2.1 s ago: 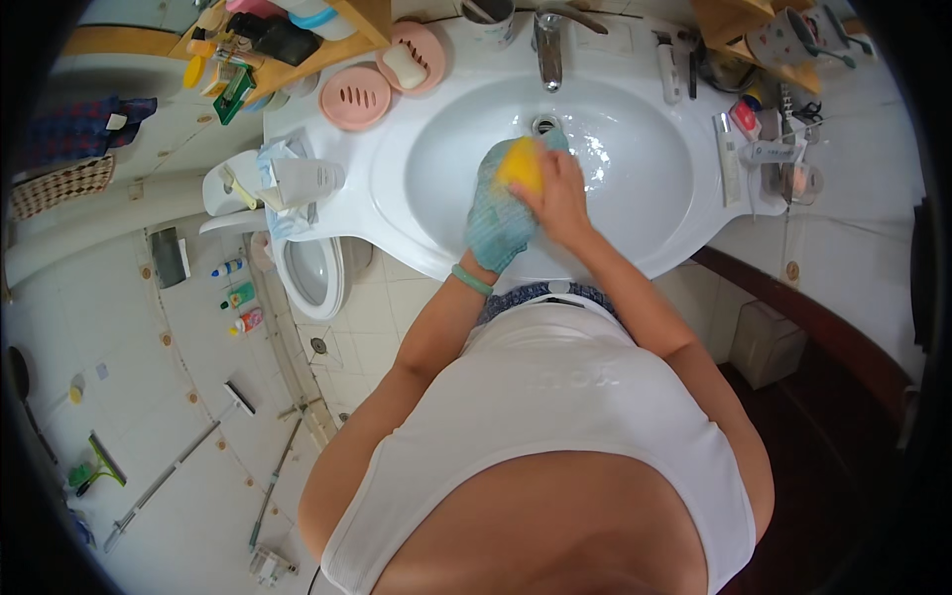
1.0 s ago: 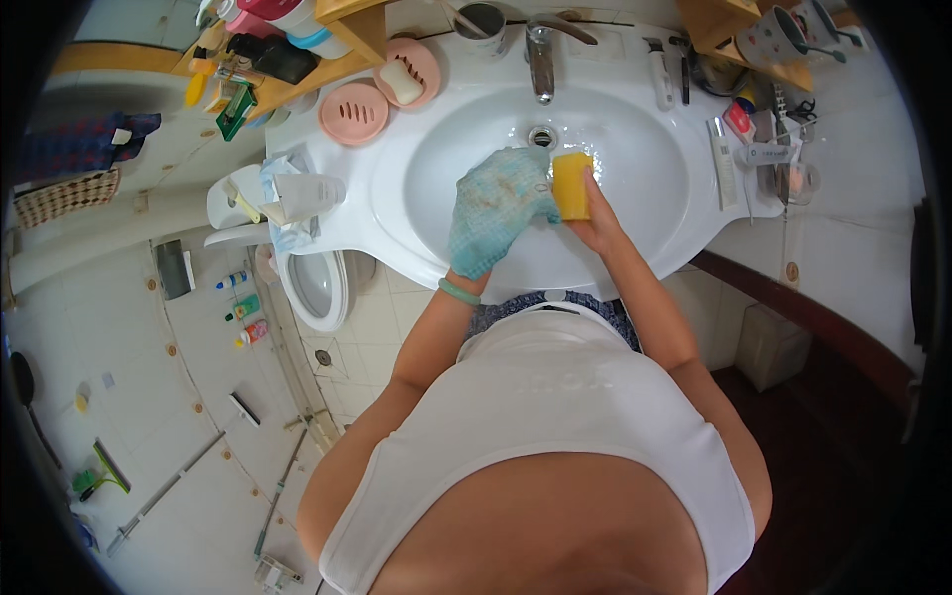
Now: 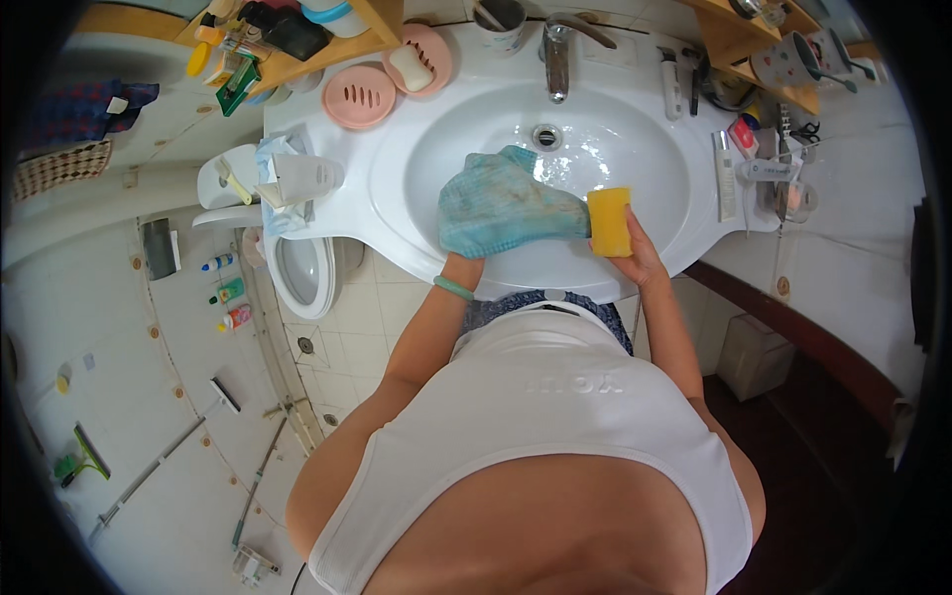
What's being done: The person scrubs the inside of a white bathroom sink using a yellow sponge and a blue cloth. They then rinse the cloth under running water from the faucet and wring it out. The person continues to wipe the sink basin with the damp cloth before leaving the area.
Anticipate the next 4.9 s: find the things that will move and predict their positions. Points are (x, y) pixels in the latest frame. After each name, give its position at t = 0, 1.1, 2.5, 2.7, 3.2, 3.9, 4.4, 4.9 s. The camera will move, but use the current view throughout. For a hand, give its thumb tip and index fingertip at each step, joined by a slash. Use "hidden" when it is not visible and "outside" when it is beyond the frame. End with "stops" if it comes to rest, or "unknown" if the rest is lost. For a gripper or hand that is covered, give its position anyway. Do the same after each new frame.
yellow soap bar: (610, 222) (515, 163) (353, 95) stops
blue cloth: (503, 204) (493, 222) (437, 230) (467, 228) (542, 211) (549, 237) (552, 217) (547, 193)
left hand: (513, 197)/(508, 176) (536, 200)/(529, 176) (464, 230)/(457, 196) (480, 226)/(489, 197) (510, 189)/(529, 196) (535, 178)/(550, 186) (540, 174)/(553, 184) (525, 165)/(539, 177)
right hand: (627, 205)/(601, 203) (505, 198)/(524, 152) (363, 175)/(368, 165) (453, 191)/(467, 204) (559, 182)/(551, 191) (544, 178)/(554, 206) (555, 163)/(556, 194) (530, 193)/(545, 205)

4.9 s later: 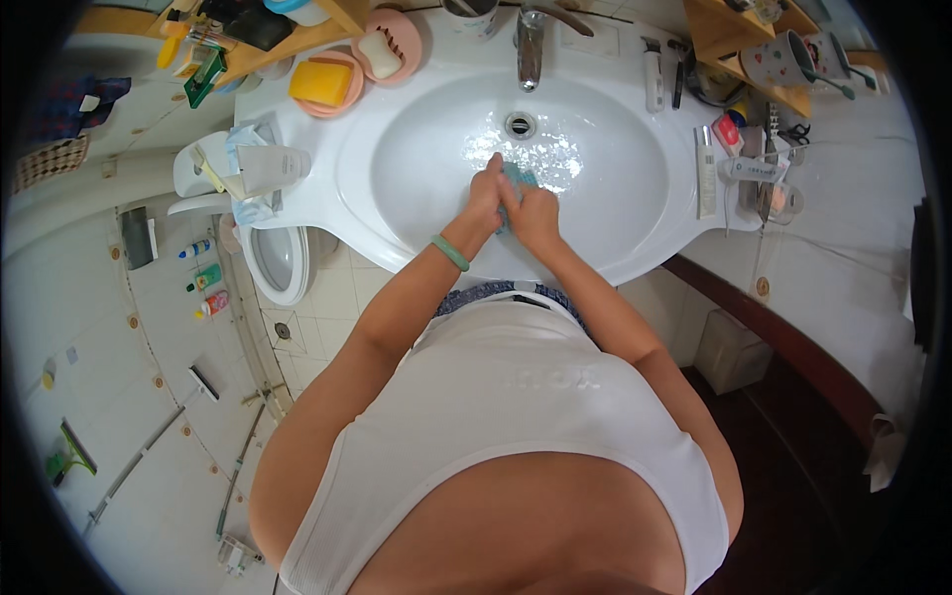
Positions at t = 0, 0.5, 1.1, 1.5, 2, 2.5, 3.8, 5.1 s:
blue cloth: (518, 183) (514, 190) (515, 205) (506, 170) (515, 200) (520, 221) (503, 202) (516, 190)
left hand: (496, 154)/(511, 166) (497, 200)/(496, 187) (502, 165)/(518, 171) (494, 163)/(510, 168) (497, 182)/(502, 193) (499, 167)/(518, 178) (481, 156)/(491, 175) (490, 146)/(507, 158)
right hand: (499, 183)/(515, 196) (531, 182)/(525, 184) (504, 164)/(521, 185) (497, 171)/(510, 191) (536, 208)/(532, 193) (504, 168)/(520, 186) (502, 183)/(511, 184) (540, 148)/(527, 173)

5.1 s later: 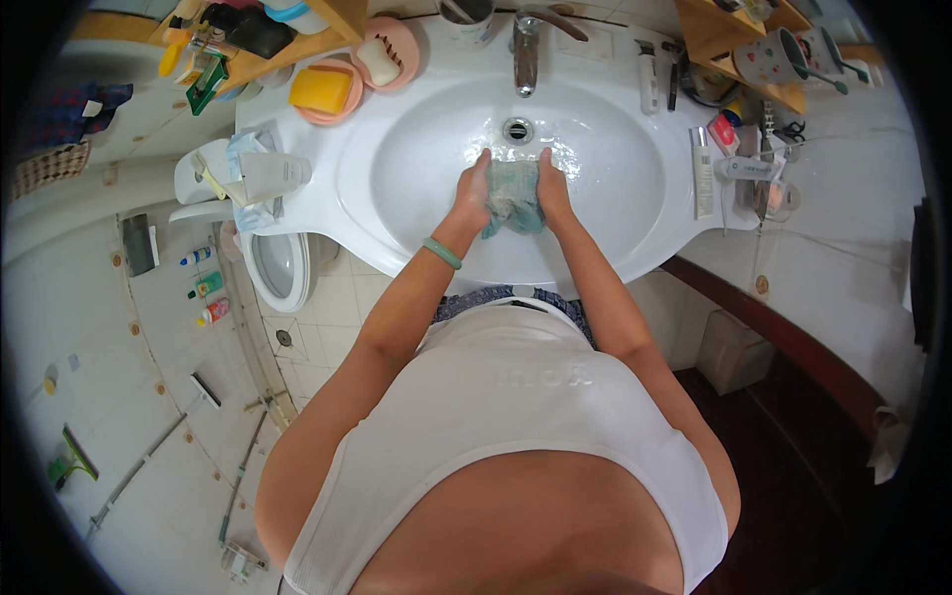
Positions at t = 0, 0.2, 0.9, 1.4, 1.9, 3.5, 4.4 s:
blue cloth: (515, 195) (494, 193) (504, 225) (530, 192) (502, 189) (512, 183) (540, 170)
left hand: (487, 152)/(504, 163) (480, 154)/(496, 166) (491, 154)/(508, 168) (509, 184)/(513, 186) (474, 151)/(488, 160) (501, 172)/(508, 182) (502, 191)/(501, 173)
right hand: (537, 153)/(524, 178) (504, 181)/(511, 194) (499, 173)/(513, 192) (558, 150)/(533, 159) (518, 180)/(518, 179) (517, 179)/(514, 177) (583, 156)/(579, 141)

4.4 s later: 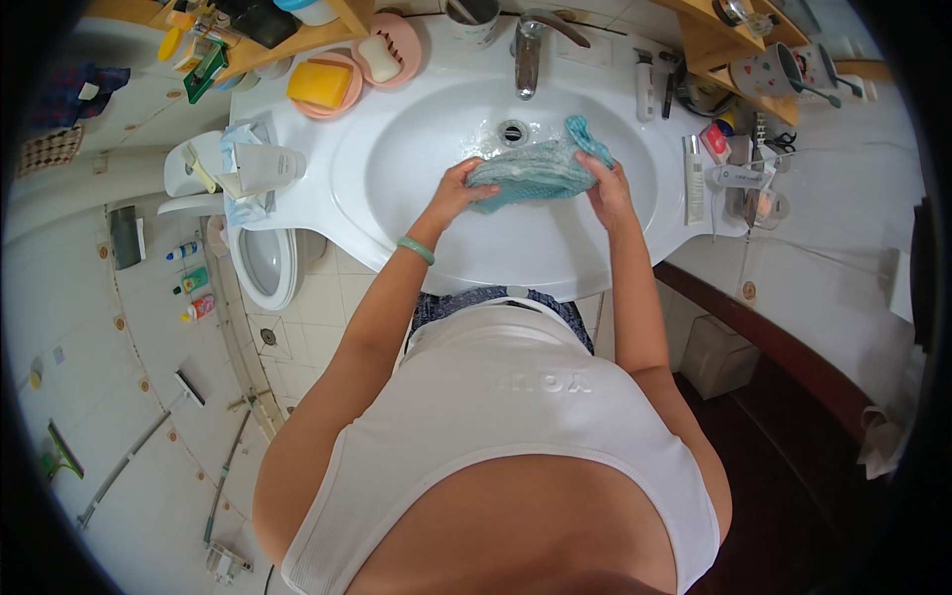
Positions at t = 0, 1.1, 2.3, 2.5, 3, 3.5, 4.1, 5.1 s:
blue cloth: (535, 173) (512, 183) (498, 205) (502, 188) (501, 180) (512, 213) (505, 191) (510, 222)
left hand: (497, 192)/(496, 174) (504, 170)/(493, 173) (464, 158)/(483, 166) (489, 170)/(512, 182) (494, 160)/(503, 171) (507, 167)/(517, 178) (478, 181)/(475, 183) (503, 167)/(513, 174)
right hand: (579, 159)/(576, 145) (526, 160)/(538, 168) (506, 182)/(509, 181) (489, 184)/(504, 185) (487, 188)/(503, 198) (518, 155)/(525, 178) (536, 177)/(534, 177) (507, 158)/(512, 182)

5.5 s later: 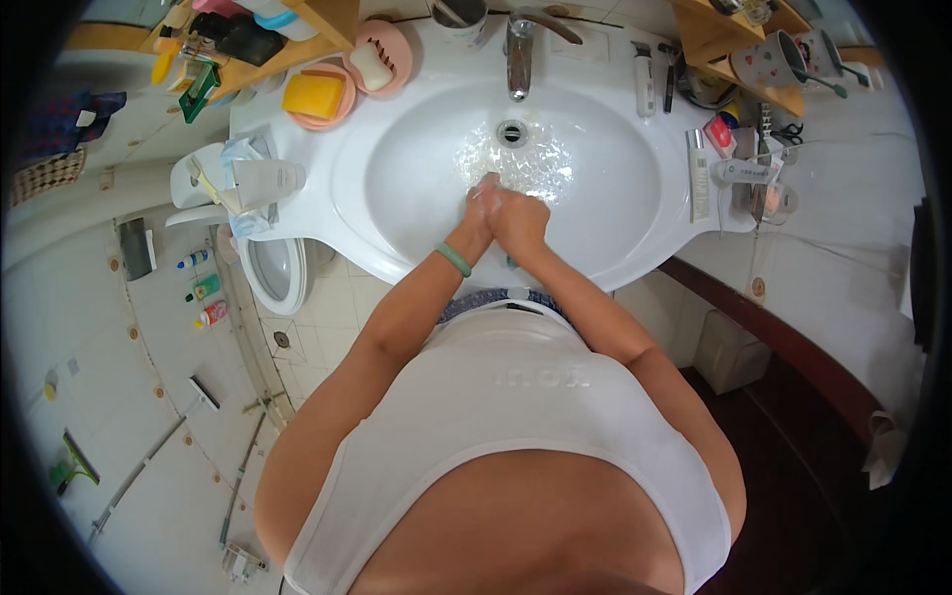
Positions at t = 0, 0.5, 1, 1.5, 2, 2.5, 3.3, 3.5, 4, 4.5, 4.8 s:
blue cloth: (510, 259) (518, 205) (511, 213) (517, 198) (508, 187) (513, 192) (521, 197) (499, 200) (496, 198) (553, 224) (555, 221)
left hand: (493, 173)/(505, 180) (493, 165)/(505, 174) (461, 225)/(459, 197) (465, 169)/(472, 173) (476, 177)/(476, 177) (452, 192)/(449, 182) (479, 184)/(479, 186) (484, 180)/(488, 185) (473, 172)/(475, 187) (492, 173)/(508, 182) (493, 174)/(503, 186)
right hand: (489, 184)/(499, 204) (537, 153)/(533, 184) (541, 222)/(542, 204) (556, 197)/(551, 183) (540, 210)/(547, 193) (597, 191)/(597, 186) (551, 183)/(554, 178) (518, 208)/(514, 191) (517, 181)/(519, 183) (489, 185)/(507, 199) (492, 182)/(509, 197)

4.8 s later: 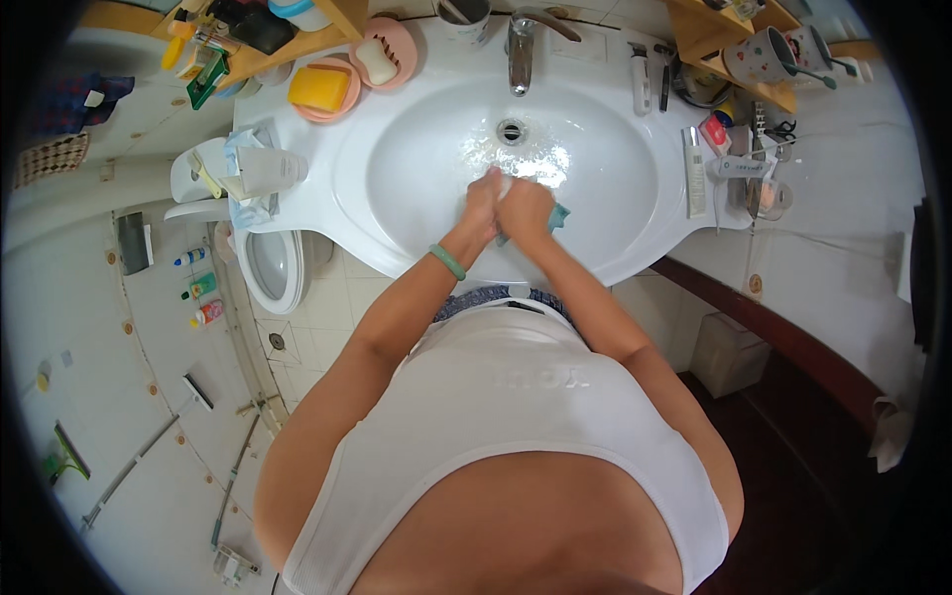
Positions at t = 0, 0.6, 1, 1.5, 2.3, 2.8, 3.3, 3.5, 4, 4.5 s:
blue cloth: (555, 216) (511, 227) (509, 193) (554, 198) (514, 179) (525, 195) (521, 201) (520, 198) (522, 185) (516, 190)
left hand: (494, 170)/(504, 181) (502, 163)/(517, 176) (463, 160)/(483, 172) (497, 168)/(514, 172) (469, 205)/(447, 176) (451, 202)/(446, 192) (457, 232)/(462, 221) (459, 221)/(454, 207) (462, 143)/(463, 151) (485, 177)/(488, 176)
right hand: (493, 176)/(510, 192) (505, 156)/(518, 182) (541, 164)/(539, 178) (497, 168)/(511, 190) (564, 200)/(582, 177) (613, 207)/(603, 201) (556, 240)/(563, 220) (551, 233)/(555, 221) (595, 168)/(596, 161) (569, 159)/(568, 163)

